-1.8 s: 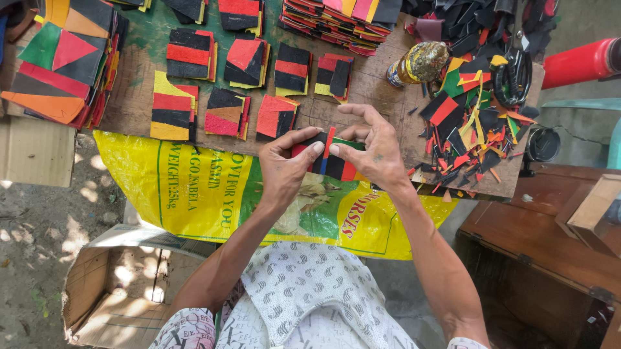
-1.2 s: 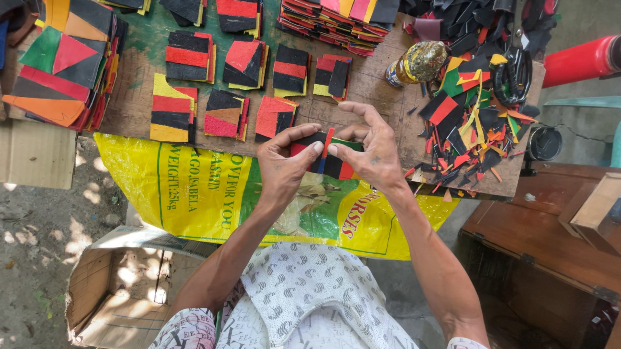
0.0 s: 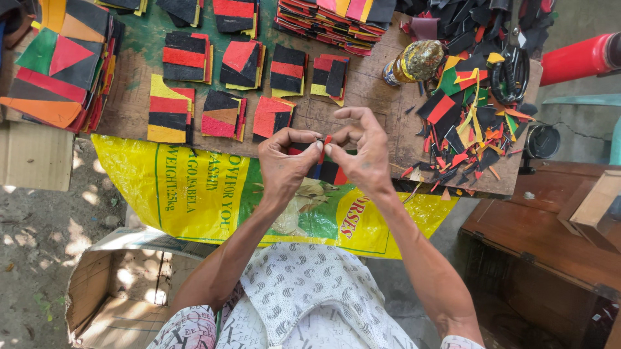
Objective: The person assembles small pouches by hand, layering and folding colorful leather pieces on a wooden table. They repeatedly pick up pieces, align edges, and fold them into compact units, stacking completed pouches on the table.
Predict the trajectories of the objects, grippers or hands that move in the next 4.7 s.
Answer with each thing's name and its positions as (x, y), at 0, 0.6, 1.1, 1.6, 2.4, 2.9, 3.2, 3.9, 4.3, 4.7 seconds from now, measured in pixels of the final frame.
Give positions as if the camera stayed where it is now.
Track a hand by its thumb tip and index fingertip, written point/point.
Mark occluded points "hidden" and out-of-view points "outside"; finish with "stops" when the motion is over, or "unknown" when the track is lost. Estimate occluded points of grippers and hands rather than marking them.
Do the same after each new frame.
multicolored patchwork leather panel: (326, 163) (332, 158) (326, 159) (330, 159) (320, 169) (341, 189) (355, 184) (329, 211) (47, 58) (64, 60)
left hand: (319, 143)/(314, 140) (325, 148)/(310, 125) (326, 151)/(315, 133) (323, 162)/(314, 136) (311, 163)/(300, 137) (328, 185)/(318, 160) (344, 179)/(333, 159) (304, 198)/(311, 179) (48, 97)/(18, 72) (69, 112)/(0, 81)
right hand: (327, 147)/(339, 114) (340, 148)/(335, 140) (330, 147)/(334, 141) (332, 158)/(330, 154) (322, 157)/(318, 158) (337, 183)/(332, 176) (354, 184)/(350, 170) (339, 218)/(348, 158) (360, 176)/(381, 141) (358, 172)/(373, 141)

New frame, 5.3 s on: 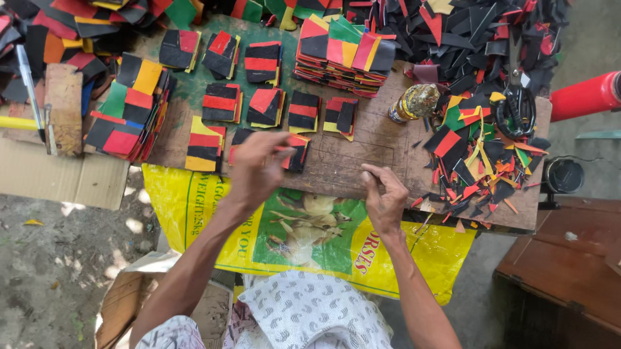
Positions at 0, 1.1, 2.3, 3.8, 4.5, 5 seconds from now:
left hand: (290, 149)/(290, 132) (309, 145)/(323, 106) (340, 151)/(338, 134) (327, 178)/(331, 153) stops
right hand: (366, 175)/(366, 167) (341, 150)/(327, 122) (347, 168)/(345, 143) (349, 169)/(349, 168) (348, 170)/(350, 167) (345, 172)/(356, 161)

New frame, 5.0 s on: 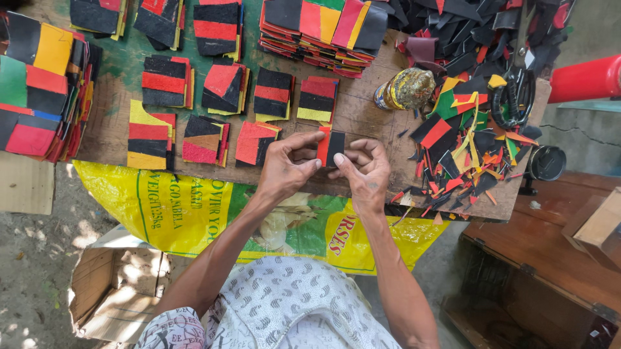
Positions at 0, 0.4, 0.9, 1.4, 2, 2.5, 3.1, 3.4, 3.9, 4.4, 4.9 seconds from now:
orange-red and black leather piece: (331, 147) (330, 150) (332, 150) (331, 154) (329, 154) (328, 154) (326, 159) (325, 160) (325, 159) (327, 156) (339, 143)
left hand: (319, 163)/(324, 133) (320, 158)/(323, 135) (320, 158)/(323, 134) (321, 154)/(322, 132) (320, 154)/(322, 132) (320, 154)/(322, 132) (321, 148)/(320, 132) (321, 148)/(321, 134) (324, 146)/(313, 132) (322, 142)/(310, 126) (332, 152)/(326, 127)
right hand: (340, 158)/(353, 144) (333, 163)/(338, 144) (333, 163)/(339, 142) (334, 161)/(340, 140) (334, 160)/(339, 140) (331, 160)/(338, 140) (337, 151)/(341, 140) (335, 152)/(340, 142) (336, 152)/(339, 142) (336, 157)/(350, 134) (342, 155)/(358, 136)

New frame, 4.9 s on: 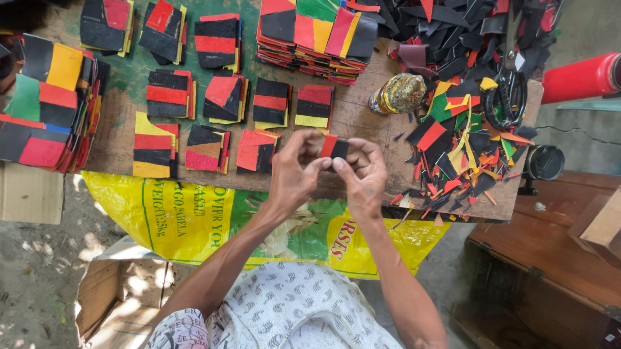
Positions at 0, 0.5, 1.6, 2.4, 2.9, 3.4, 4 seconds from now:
orange-red and black leather piece: (334, 149) (321, 166) (322, 154) (321, 157) (356, 147) (345, 147) (341, 148)
green, black and red striped leather piece: (314, 107) (317, 102) (318, 100) (331, 81) (321, 93) (312, 137) (311, 142)
left hand: (327, 158)/(321, 134) (308, 123)/(319, 111) (320, 129)/(316, 110) (320, 86)/(325, 71) (323, 98)/(323, 82) (315, 140)/(317, 128) (316, 151)/(317, 130)
right hand: (337, 161)/(352, 142) (331, 170)/(329, 159) (332, 158)/(334, 122) (332, 163)/(331, 122) (354, 158)/(360, 148) (342, 155)/(348, 145) (338, 155)/(343, 144)

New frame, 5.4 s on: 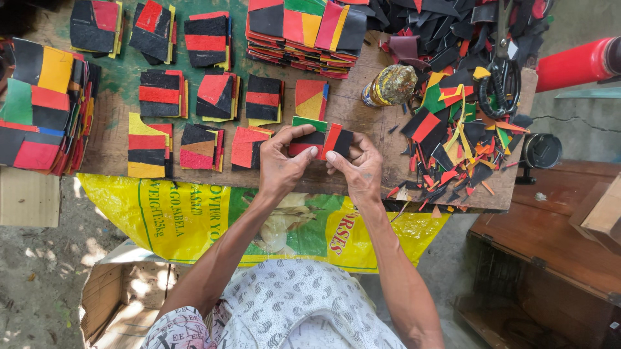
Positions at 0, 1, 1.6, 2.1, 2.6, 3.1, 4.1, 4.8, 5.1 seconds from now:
orange-red and black leather piece: (338, 142) (342, 144) (340, 147) (339, 149) (339, 154) (338, 155) (335, 160) stops
green, black and red striped leather piece: (308, 138) (311, 138) (310, 142) (310, 142) (311, 151) stops
right hand: (331, 154)/(341, 136) (336, 150)/(341, 133) (334, 154)/(339, 137) (331, 155)/(338, 138) (334, 154)/(338, 140) (334, 152)/(340, 136) (333, 148)/(337, 138) (340, 150)/(346, 130) (333, 150)/(330, 148)

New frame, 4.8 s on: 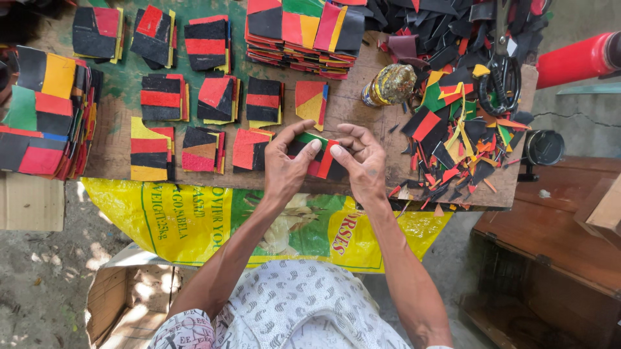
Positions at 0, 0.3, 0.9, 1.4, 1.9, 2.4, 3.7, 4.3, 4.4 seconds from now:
orange-red and black leather piece: (333, 161) (330, 160) (333, 158) (336, 157) (378, 151) (375, 151) (380, 143) (373, 145) (372, 143)
green, black and red striped leather piece: (306, 151) (304, 153) (306, 147) (308, 152) (352, 139) (349, 137) (350, 139) (343, 140) (342, 139)
small blue leather strip: (324, 105) (324, 105) (324, 105) (324, 105) (324, 105) (340, 94) (321, 151) (315, 149) (313, 148)
left hand: (318, 143)/(311, 123) (315, 142)/(307, 129) (316, 139)/(305, 120) (316, 141)/(306, 125) (327, 104)/(316, 105) (327, 115)/(318, 110) (307, 149)/(323, 131) (315, 149)/(320, 131) (314, 151)/(320, 130)
right hand: (335, 149)/(342, 128) (329, 148)/(326, 146) (324, 151)/(333, 132) (319, 162)/(337, 139) (361, 152)/(377, 137) (356, 155)/(372, 139) (358, 149)/(359, 141) (339, 150)/(347, 138) (338, 150)/(347, 137)

